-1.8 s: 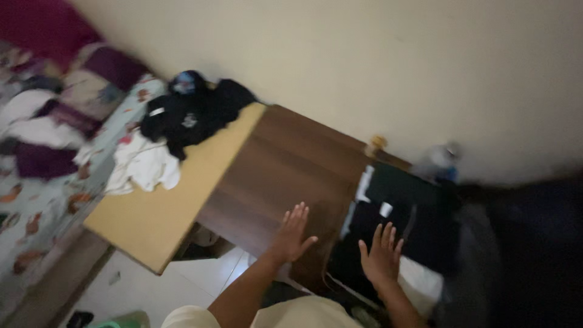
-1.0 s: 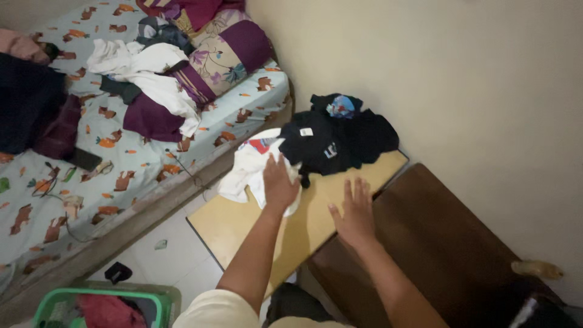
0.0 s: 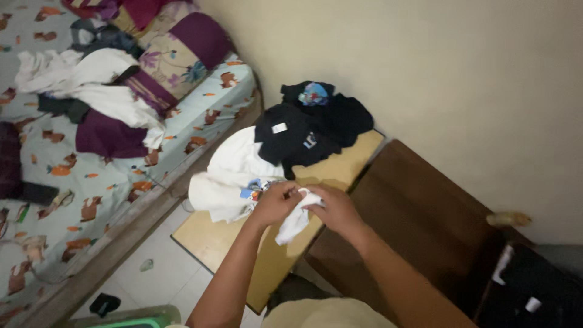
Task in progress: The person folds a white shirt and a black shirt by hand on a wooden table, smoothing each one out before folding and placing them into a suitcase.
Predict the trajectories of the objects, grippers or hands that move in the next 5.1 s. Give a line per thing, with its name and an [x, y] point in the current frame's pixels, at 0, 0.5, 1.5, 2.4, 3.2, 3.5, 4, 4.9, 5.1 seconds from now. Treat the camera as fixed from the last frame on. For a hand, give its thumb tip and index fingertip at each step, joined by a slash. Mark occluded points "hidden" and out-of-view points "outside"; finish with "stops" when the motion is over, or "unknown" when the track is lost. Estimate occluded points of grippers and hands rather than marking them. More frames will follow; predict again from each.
white T-shirt with cartoon print: [257, 198] [489, 219] [496, 256] [532, 273] outside outside outside outside outside
left hand: [304, 194]/[297, 199] [477, 235]/[486, 194] [506, 245]/[500, 242] [519, 247]/[516, 233] outside/[565, 198] [535, 201]/[579, 169] [561, 71]/[545, 32] [546, 237]/[520, 204] [542, 170]/[535, 137]
right hand: [303, 208]/[305, 188] [523, 193]/[523, 183] [506, 252]/[533, 241] [579, 277]/outside outside outside outside outside outside

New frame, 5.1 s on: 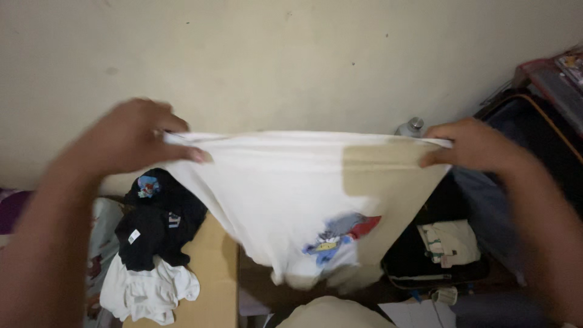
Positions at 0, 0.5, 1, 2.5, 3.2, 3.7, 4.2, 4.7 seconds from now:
white T-shirt with cartoon print: [314, 196] [296, 161] [303, 134] [309, 223] [313, 230] [306, 228] [300, 224] [303, 224]
left hand: [199, 161]/[188, 143] [148, 138]/[169, 127] [111, 102]/[114, 95] [256, 304]/[250, 290] [265, 325]/[262, 278] [306, 205]/[303, 185] [301, 199]/[288, 180] [303, 223]/[295, 200]
right hand: [418, 164]/[427, 150] [421, 140]/[426, 124] [485, 51]/[482, 56] [382, 290]/[394, 277] [357, 314]/[367, 293] [305, 205]/[307, 188] [313, 197]/[318, 180] [316, 216]/[318, 196]

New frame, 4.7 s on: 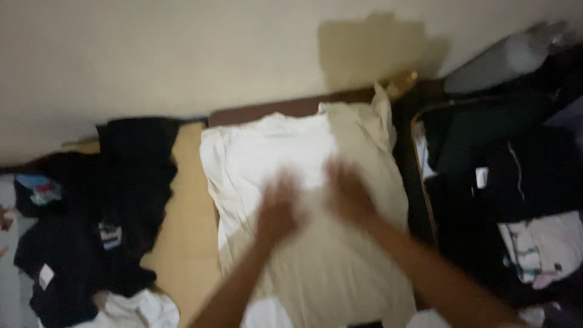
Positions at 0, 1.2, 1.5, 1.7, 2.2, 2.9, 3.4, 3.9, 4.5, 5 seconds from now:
white T-shirt with cartoon print: [307, 214] [301, 210] [304, 215] [309, 208] [314, 223] [313, 245] [312, 238] [311, 251] [306, 240] [300, 233]
left hand: [307, 212]/[294, 178] [308, 286]/[291, 253] [290, 323]/[267, 285] outside/[292, 321] outside [219, 281]/[223, 264] [288, 298]/[272, 263] [305, 299]/[285, 264] [216, 251]/[210, 247] [251, 227]/[225, 201]
right hand: [326, 201]/[328, 170] [314, 277]/[316, 245] [373, 277]/[389, 250] [354, 325]/[346, 293] outside/[376, 312] [416, 257]/[419, 253] [359, 279]/[369, 247] [343, 287]/[348, 252] [394, 217]/[392, 211] [337, 207]/[341, 186]

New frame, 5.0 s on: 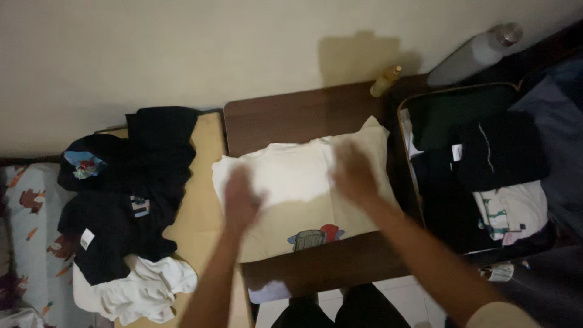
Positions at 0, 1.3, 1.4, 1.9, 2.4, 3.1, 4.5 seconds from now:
white T-shirt with cartoon print: [302, 194] [292, 195] [292, 192] [304, 206] [303, 181] [319, 204] [306, 183]
left hand: [260, 190]/[237, 168] [354, 260]/[331, 234] [333, 253]/[314, 226] [315, 248]/[293, 217] [316, 248]/[301, 213] [315, 209]/[305, 170] [304, 257]/[281, 232]
right hand: [334, 170]/[337, 153] [310, 193]/[280, 179] [314, 193]/[284, 181] [310, 253]/[306, 218] [321, 243]/[312, 212] [335, 199]/[336, 167] [340, 251]/[348, 223]

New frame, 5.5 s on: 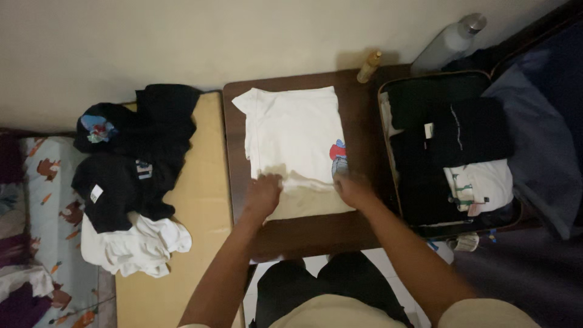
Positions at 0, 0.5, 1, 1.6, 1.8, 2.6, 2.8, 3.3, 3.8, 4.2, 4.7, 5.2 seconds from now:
white T-shirt with cartoon print: [296, 153] [290, 148] [291, 150] [290, 149] [292, 147] [292, 176] [292, 178] [294, 179] [289, 180] [290, 178] [294, 190] [294, 191]
left hand: [280, 189]/[279, 179] [295, 223]/[286, 192] [312, 224]/[308, 189] [292, 217]/[280, 187] [269, 210]/[279, 190] [301, 214]/[297, 188] [297, 218]/[285, 191] [300, 217]/[290, 190] [298, 230]/[290, 196] [272, 223]/[275, 204] [256, 175]/[256, 168] [290, 207]/[280, 180]
right hand: [337, 185]/[338, 182] [321, 211]/[327, 185] [301, 207]/[303, 185] [320, 217]/[322, 187] [344, 204]/[325, 190] [319, 200]/[325, 182] [313, 213]/[308, 190] [305, 218]/[305, 192] [308, 219]/[307, 190] [341, 205]/[323, 194] [334, 171]/[335, 164] [343, 170]/[346, 164]

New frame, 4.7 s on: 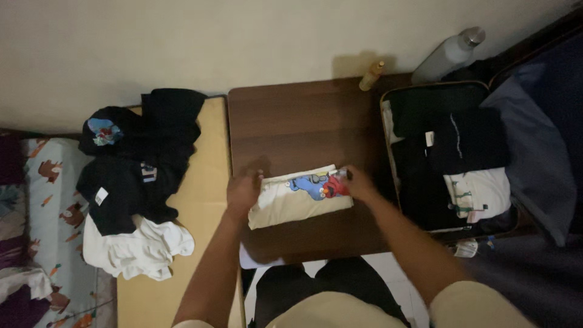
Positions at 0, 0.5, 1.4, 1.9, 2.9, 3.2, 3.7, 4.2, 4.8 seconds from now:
white T-shirt with cartoon print: [300, 197] [299, 197] [301, 188] [301, 190] [299, 192] [304, 192] [363, 192] [462, 171] [462, 174]
left hand: [263, 181]/[264, 174] [296, 213]/[287, 186] [297, 201]/[293, 183] [285, 198]/[269, 179] [277, 192]/[256, 172] [286, 193]/[263, 181] [340, 203]/[328, 185] [434, 180]/[406, 167] [460, 186]/[452, 155]
right hand: [339, 179]/[340, 172] [347, 178]/[350, 173] [305, 200]/[308, 176] [320, 197]/[329, 174] [331, 199]/[339, 183] [335, 191]/[339, 178] [409, 191]/[410, 175] [507, 169]/[515, 143] [464, 174]/[473, 147]

